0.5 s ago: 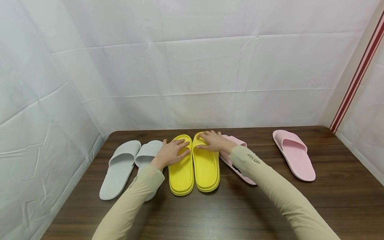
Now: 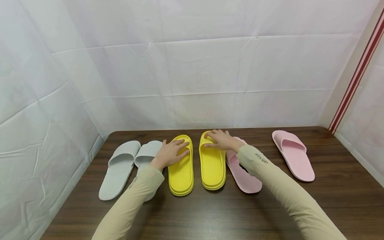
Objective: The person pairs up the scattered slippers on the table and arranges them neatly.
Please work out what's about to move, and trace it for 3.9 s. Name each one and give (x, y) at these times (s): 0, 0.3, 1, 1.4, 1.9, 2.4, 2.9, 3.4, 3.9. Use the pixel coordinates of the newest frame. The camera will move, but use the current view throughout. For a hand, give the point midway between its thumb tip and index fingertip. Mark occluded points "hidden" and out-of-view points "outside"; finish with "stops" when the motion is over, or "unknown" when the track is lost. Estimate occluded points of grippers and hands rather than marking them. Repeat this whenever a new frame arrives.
yellow slipper: (212, 161) (211, 161) (208, 163) (207, 164) (207, 166) stops

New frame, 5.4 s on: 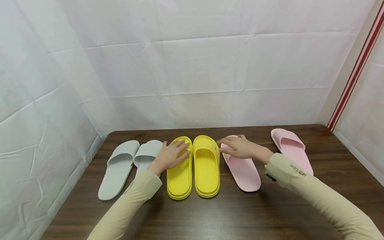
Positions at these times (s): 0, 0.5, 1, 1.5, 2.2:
left hand: (187, 147) (194, 146) (206, 146) (216, 148) unknown
right hand: (214, 145) (225, 144) (238, 144) (247, 147) (265, 139)

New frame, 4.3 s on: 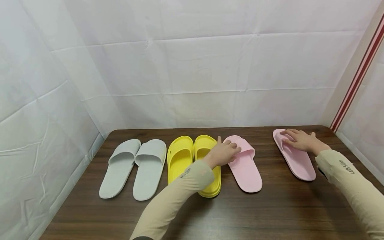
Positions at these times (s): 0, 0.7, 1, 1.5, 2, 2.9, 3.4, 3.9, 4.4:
pink slipper: (244, 164) (244, 164) (244, 164) (242, 165) (240, 168) (237, 168) stops
pink slipper: (295, 155) (295, 156) (295, 156) (294, 158) (293, 160) (287, 166) (278, 167) (270, 166) (265, 165)
right hand: (272, 135) (272, 137) (273, 136) (273, 138) (273, 140) (267, 144) (259, 145) (253, 145) (248, 145)

